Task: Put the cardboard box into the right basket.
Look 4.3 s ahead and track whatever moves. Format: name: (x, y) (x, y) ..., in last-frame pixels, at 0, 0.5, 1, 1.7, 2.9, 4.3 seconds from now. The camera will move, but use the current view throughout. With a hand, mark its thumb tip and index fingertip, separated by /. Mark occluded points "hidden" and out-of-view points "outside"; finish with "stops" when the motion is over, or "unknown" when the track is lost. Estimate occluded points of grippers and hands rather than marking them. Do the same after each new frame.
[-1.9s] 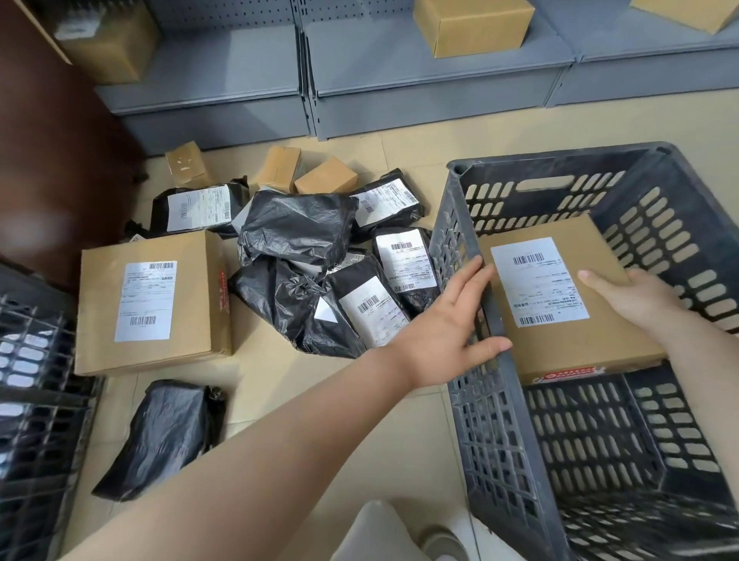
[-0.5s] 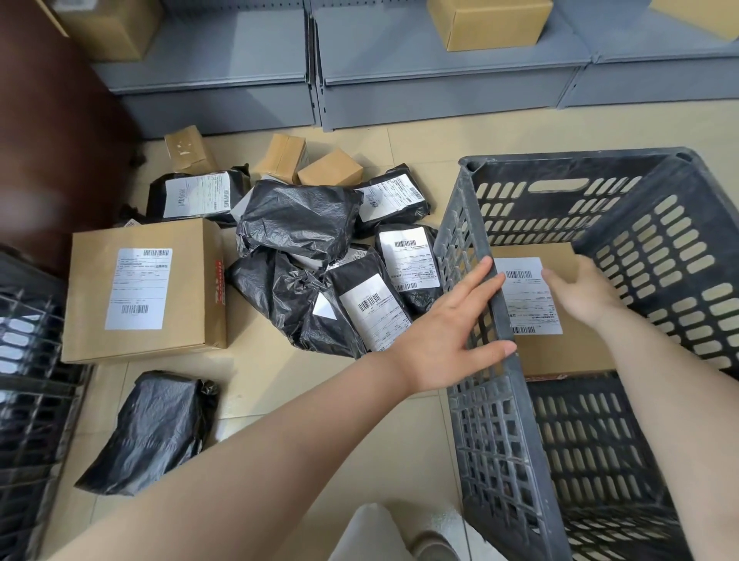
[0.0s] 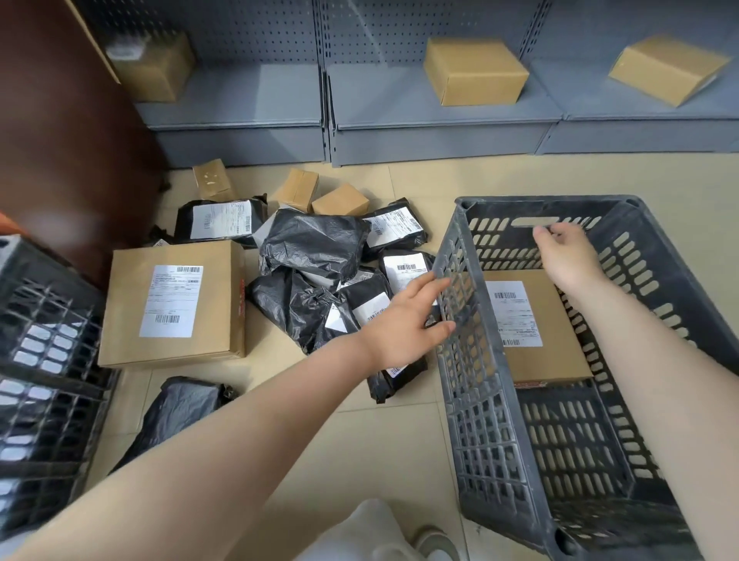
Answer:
black package with white label: (372, 312) (372, 312) (372, 312) (348, 328) (283, 293) outside
left hand: (446, 319)/(441, 274) (291, 304)/(291, 272) (254, 330)/(256, 314) (312, 330)/(306, 318) (256, 326)/(268, 308) outside
right hand: (535, 221)/(542, 226) (405, 236)/(411, 223) (364, 323)/(375, 324) (357, 318)/(360, 322) (308, 299)/(325, 301) outside

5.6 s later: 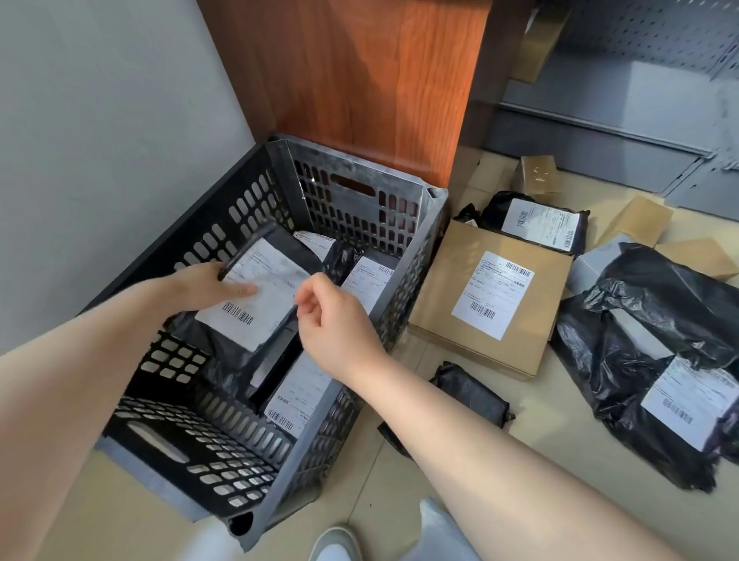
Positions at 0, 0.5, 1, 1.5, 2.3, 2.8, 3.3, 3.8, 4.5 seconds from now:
black package with white label: (248, 301) (301, 274) (305, 267) (313, 256) (317, 246) (325, 265) stops
left hand: (259, 285)/(244, 283) (292, 268)/(274, 273) (311, 298)/(279, 257) (312, 291)/(283, 249) (315, 261)/(290, 233) (382, 180)/(371, 160) (493, 254)/(485, 217) (444, 323)/(430, 304) (446, 329)/(426, 311)
right hand: (310, 311)/(299, 302) (305, 315)/(301, 298) (336, 288)/(336, 249) (333, 290)/(338, 267) (337, 274)/(335, 255) (431, 260)/(440, 225) (563, 306)/(578, 277) (547, 360)/(551, 345) (540, 354)/(548, 353)

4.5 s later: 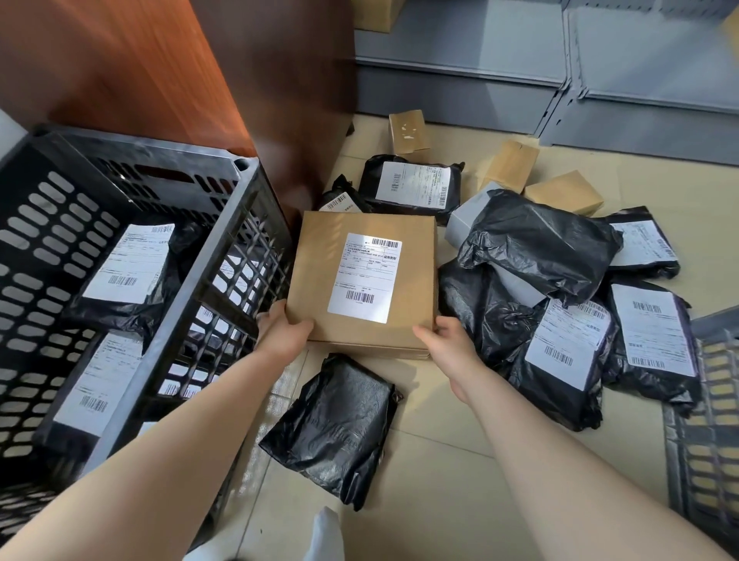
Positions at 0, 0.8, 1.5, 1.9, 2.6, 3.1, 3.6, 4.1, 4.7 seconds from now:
square cardboard box with label: (364, 278) (410, 216) outside outside outside outside outside outside outside
left hand: (310, 321)/(291, 304) (345, 284)/(323, 262) (672, 247)/(604, 238) outside outside outside outside outside outside
right hand: (409, 327)/(425, 322) (506, 272)/(506, 248) outside outside outside outside outside outside outside

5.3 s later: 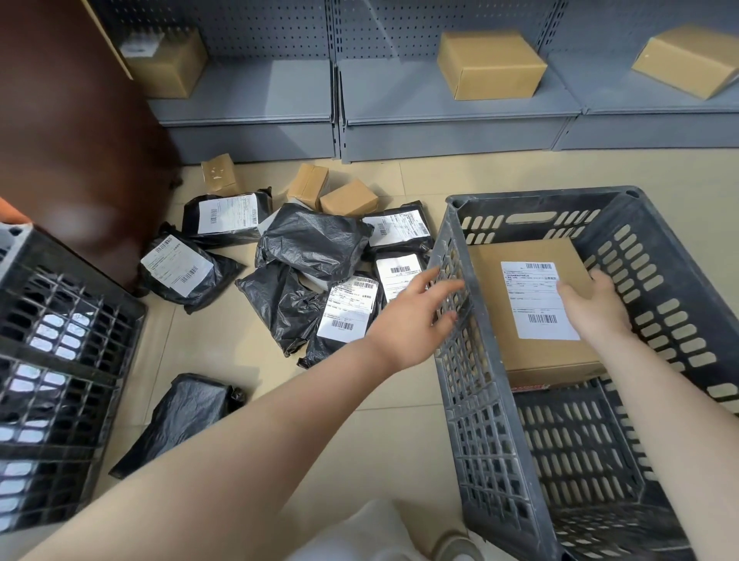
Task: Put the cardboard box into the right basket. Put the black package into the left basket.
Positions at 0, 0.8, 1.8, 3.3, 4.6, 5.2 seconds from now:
square cardboard box with label: (538, 305) (494, 309) stops
large black package with white label: (313, 243) (313, 243) (313, 243) (304, 241) outside outside
left hand: (449, 310)/(459, 279) (309, 290)/(306, 273) (275, 289)/(273, 276) (270, 257)/(276, 275) outside outside
right hand: (559, 277)/(583, 268) (375, 238)/(379, 218) (333, 291)/(326, 275) (329, 279)/(321, 269) outside outside

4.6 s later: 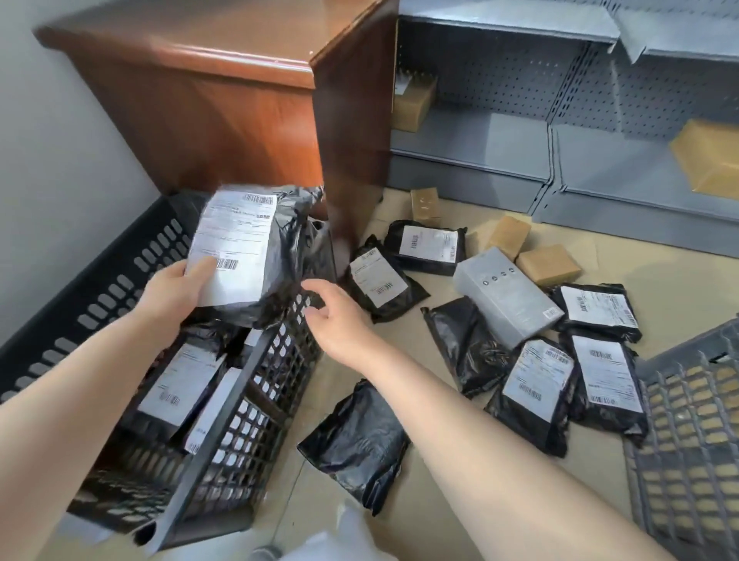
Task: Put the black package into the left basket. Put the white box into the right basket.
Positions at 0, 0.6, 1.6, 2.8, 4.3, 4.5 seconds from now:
large black package with white label: (248, 252) (241, 303) (268, 290) hidden hidden hidden
left hand: (210, 258)/(216, 270) (216, 302)/(214, 313) (259, 319)/(265, 290) (319, 235)/(321, 221) (433, 325)/(423, 312) (435, 329)/(425, 317)
right hand: (309, 306)/(303, 282) (267, 314)/(283, 284) (269, 316)/(285, 286) (371, 284)/(382, 255) (496, 345)/(511, 328) (496, 345)/(529, 318)

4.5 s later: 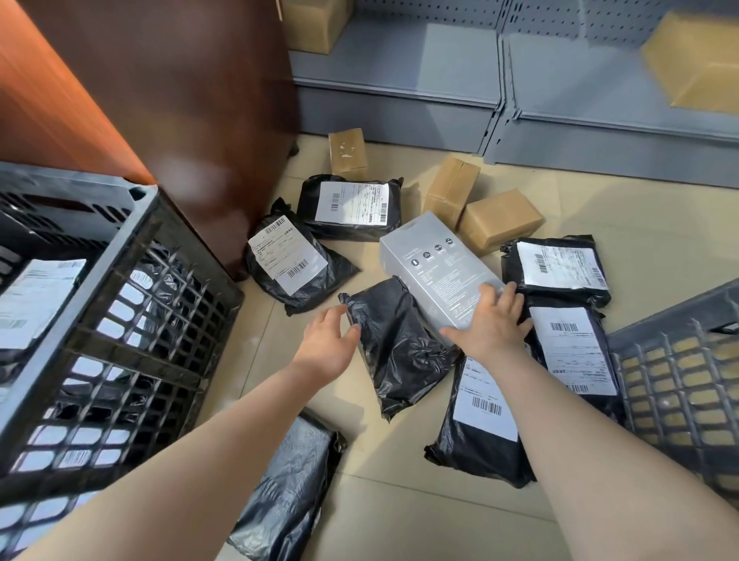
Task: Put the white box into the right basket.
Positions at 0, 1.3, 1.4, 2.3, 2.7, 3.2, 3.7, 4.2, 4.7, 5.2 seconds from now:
white product box: (443, 271) (439, 262) (424, 260) (393, 276) (391, 267) (457, 245) outside outside outside outside
left hand: (355, 324)/(345, 306) (370, 333)/(370, 321) (374, 327)/(376, 323) (380, 316)/(375, 298) (377, 300)/(372, 280) (444, 259)/(415, 256) outside outside outside outside
right hand: (440, 331)/(481, 290) (443, 298)/(479, 275) (441, 296)/(462, 285) (452, 336)/(437, 307) (429, 291)/(435, 286) (520, 279)/(508, 272) outside unknown

